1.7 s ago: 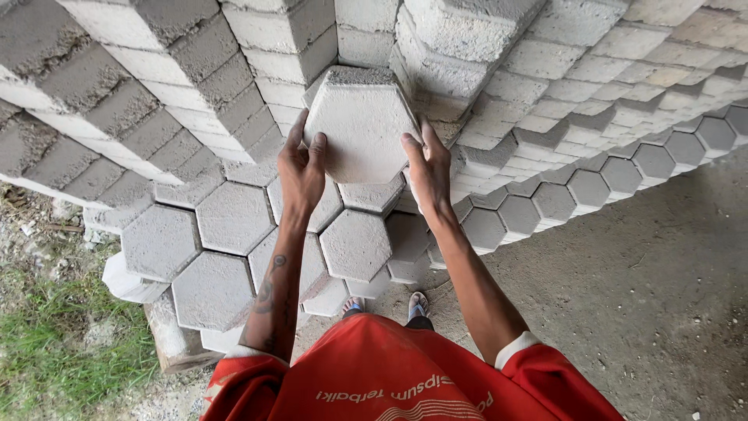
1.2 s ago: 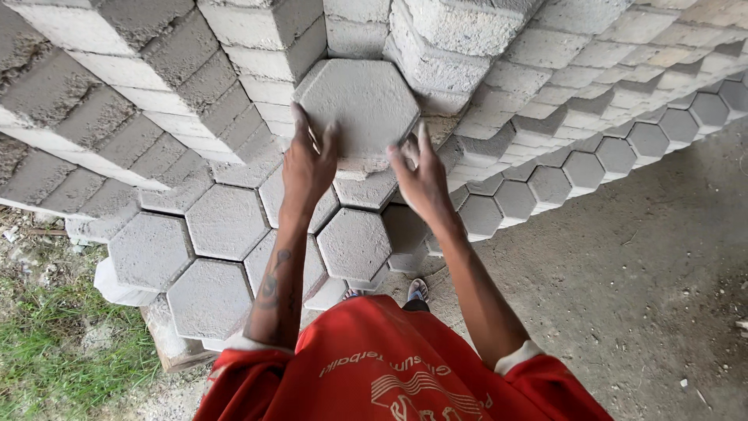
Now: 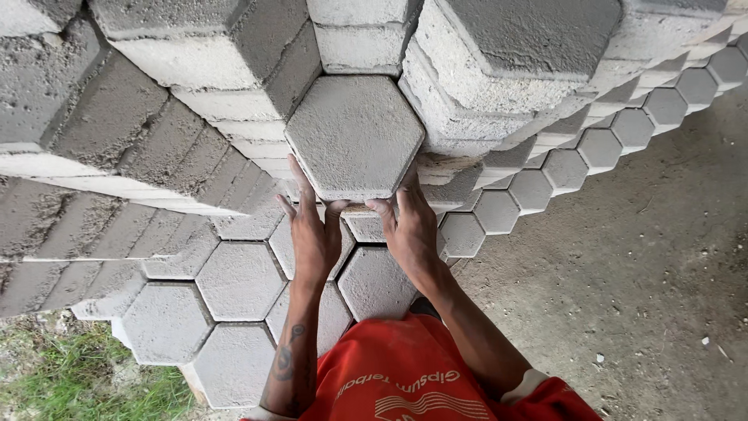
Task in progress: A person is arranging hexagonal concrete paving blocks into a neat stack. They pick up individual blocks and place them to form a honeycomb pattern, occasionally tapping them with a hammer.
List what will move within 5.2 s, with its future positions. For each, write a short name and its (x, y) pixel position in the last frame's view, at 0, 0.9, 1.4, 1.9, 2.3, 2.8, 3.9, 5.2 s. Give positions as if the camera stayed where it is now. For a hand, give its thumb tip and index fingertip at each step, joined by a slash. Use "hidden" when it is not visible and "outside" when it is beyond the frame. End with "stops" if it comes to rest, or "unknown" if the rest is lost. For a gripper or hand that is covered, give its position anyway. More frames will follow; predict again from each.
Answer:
gray hexagonal concrete paving block: (354, 137) (395, 172) (414, 208) stops
gray hexagonal concrete paving block: (421, 241) (421, 241) (421, 241) (421, 241) (421, 241) (421, 241) (421, 241) (440, 259)
left hand: (350, 201)/(292, 163) (358, 208)/(305, 175) (410, 294)/(404, 277) (472, 314)/(454, 299) (470, 312)/(452, 302) (450, 290)/(436, 283) (438, 246)/(428, 240) (425, 257)/(418, 251)
right hand: (369, 197)/(407, 166) (380, 204)/(417, 168) (447, 282)/(447, 263) (484, 318)/(483, 306) (483, 283)/(480, 274) (468, 294)/(467, 286) (441, 227)/(446, 221) (466, 262)/(461, 276)

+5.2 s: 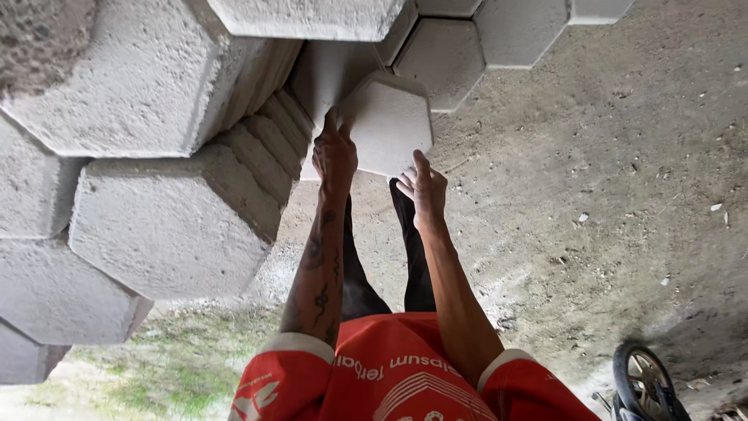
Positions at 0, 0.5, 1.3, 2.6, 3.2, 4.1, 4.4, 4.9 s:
gray hexagonal concrete paving block: (383, 124) (399, 110) (396, 108) (421, 273) (285, 403) (54, 393) hidden hidden
left hand: (350, 123)/(341, 110) (363, 131)/(354, 123) (369, 134)/(350, 121) (391, 301)/(356, 246) outside outside unknown
right hand: (415, 150)/(412, 163) (441, 108)/(448, 121) (441, 98)/(436, 108) (472, 291)/(459, 274) outside outside unknown

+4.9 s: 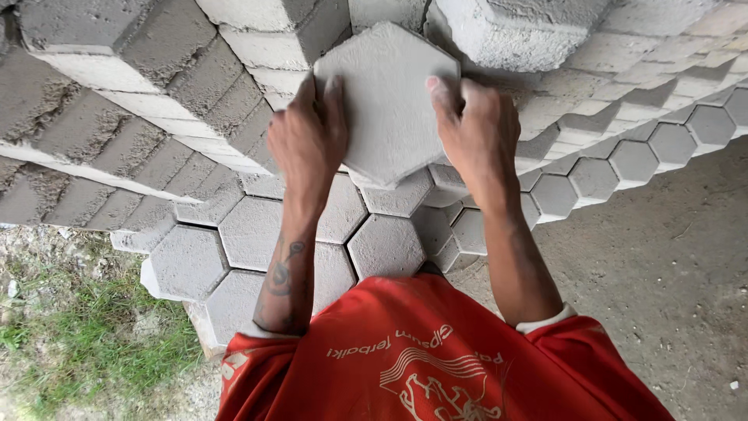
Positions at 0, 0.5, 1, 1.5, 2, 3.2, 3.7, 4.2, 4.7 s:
gray hexagonal concrete paving block: (386, 103) (384, 140) (379, 145) (377, 95) (383, 106) (382, 78) (379, 74) (373, 51) (381, 46)
left hand: (337, 79)/(327, 112) (340, 139)/(320, 109) (337, 144)/(315, 118) (345, 149)/(305, 109) (345, 158)/(311, 108) (365, 147)/(311, 100) (364, 145)/(312, 101) (348, 123)/(306, 86) (344, 125)/(311, 79)
right hand: (432, 78)/(451, 124) (439, 196)/(446, 156) (437, 192)/(442, 148) (384, 213)/(421, 149) (389, 213)/(431, 145) (401, 148)/(433, 113) (394, 149)/(504, 96) (387, 122)/(486, 64) (392, 128)/(477, 64)

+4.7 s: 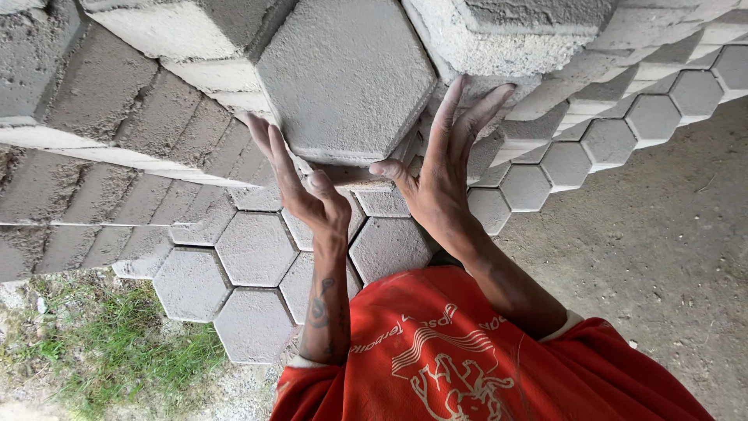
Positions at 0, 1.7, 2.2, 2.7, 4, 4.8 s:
right hand: (372, 168)/(465, 83) (456, 306)/(465, 269) (479, 298)/(483, 276) (474, 302)/(477, 284) (447, 217)/(447, 216) (444, 228)/(457, 227)

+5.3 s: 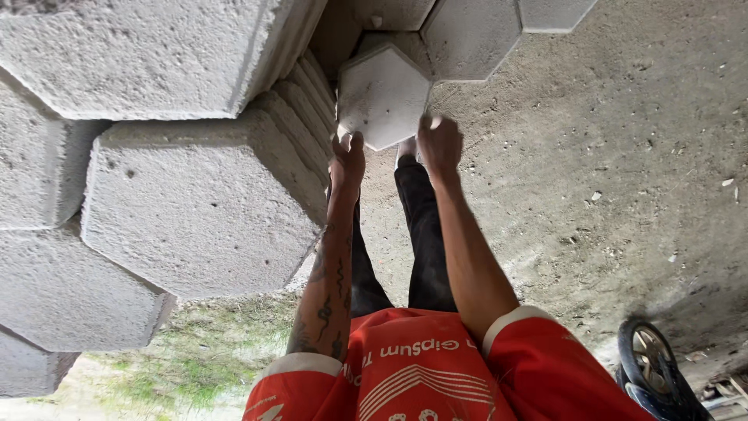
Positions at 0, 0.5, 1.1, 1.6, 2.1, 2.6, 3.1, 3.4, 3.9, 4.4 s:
gray hexagonal concrete paving block: (382, 96) (392, 99) (396, 112) (449, 363) hidden hidden hidden hidden hidden hidden
left hand: (359, 131)/(345, 132) (381, 141)/(357, 135) (370, 138)/(357, 131) (392, 354)/(370, 303) unknown
right hand: (417, 118)/(420, 128) (416, 82)/(427, 60) (414, 101)/(434, 74) (488, 350)/(515, 290) unknown

